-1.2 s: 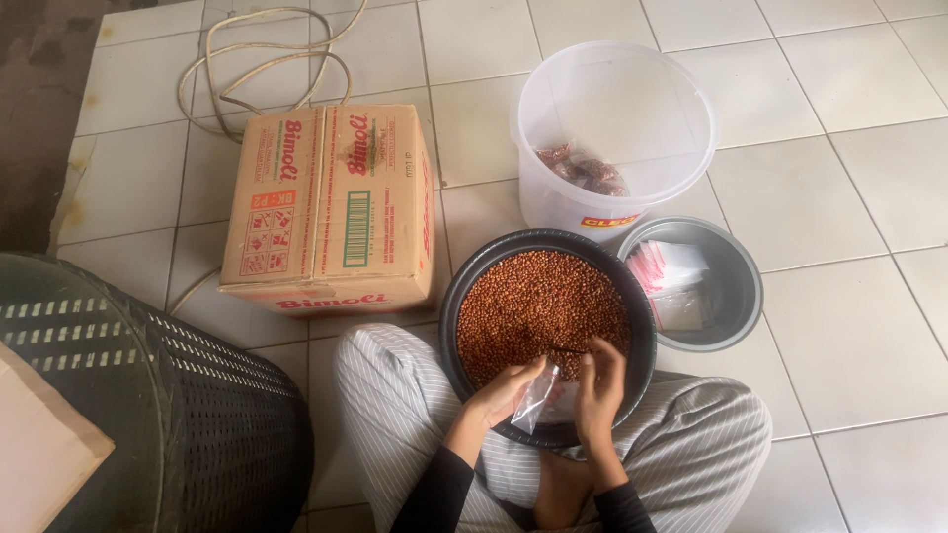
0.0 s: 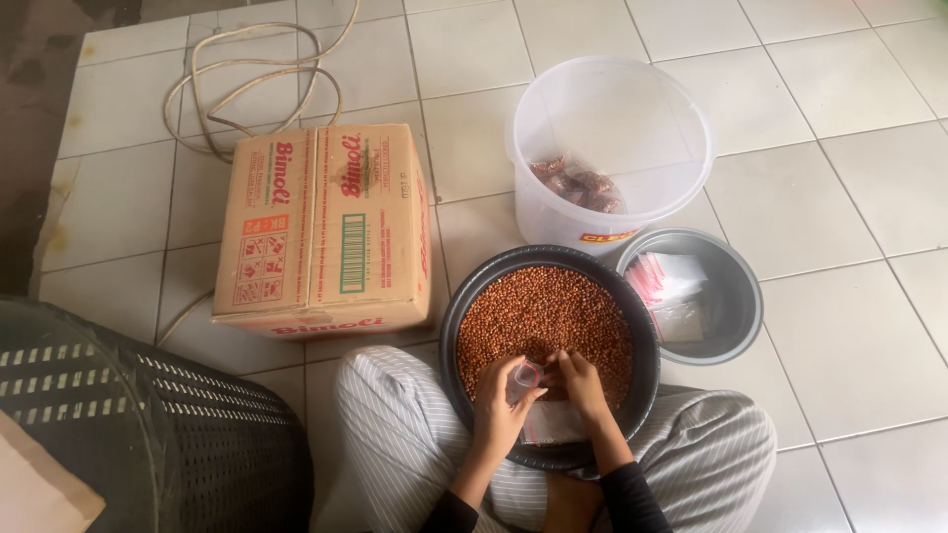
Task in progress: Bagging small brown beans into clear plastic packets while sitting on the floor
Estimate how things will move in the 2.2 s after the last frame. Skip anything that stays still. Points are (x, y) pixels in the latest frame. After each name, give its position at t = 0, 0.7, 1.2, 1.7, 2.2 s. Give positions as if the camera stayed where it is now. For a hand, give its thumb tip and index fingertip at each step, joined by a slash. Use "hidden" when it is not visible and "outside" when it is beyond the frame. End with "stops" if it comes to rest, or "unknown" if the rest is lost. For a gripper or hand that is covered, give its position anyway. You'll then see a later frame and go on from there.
small black spoon: (550, 363) (564, 340) (558, 337) (564, 333) (559, 340)
left hand: (544, 388)/(522, 358) (526, 380)/(506, 355) (526, 380)/(501, 354) (534, 382)/(510, 354) (534, 382)/(512, 356)
right hand: (560, 352)/(549, 361) (607, 344)/(595, 341) (601, 337)/(588, 333) (613, 337)/(603, 331) (604, 337)/(592, 332)

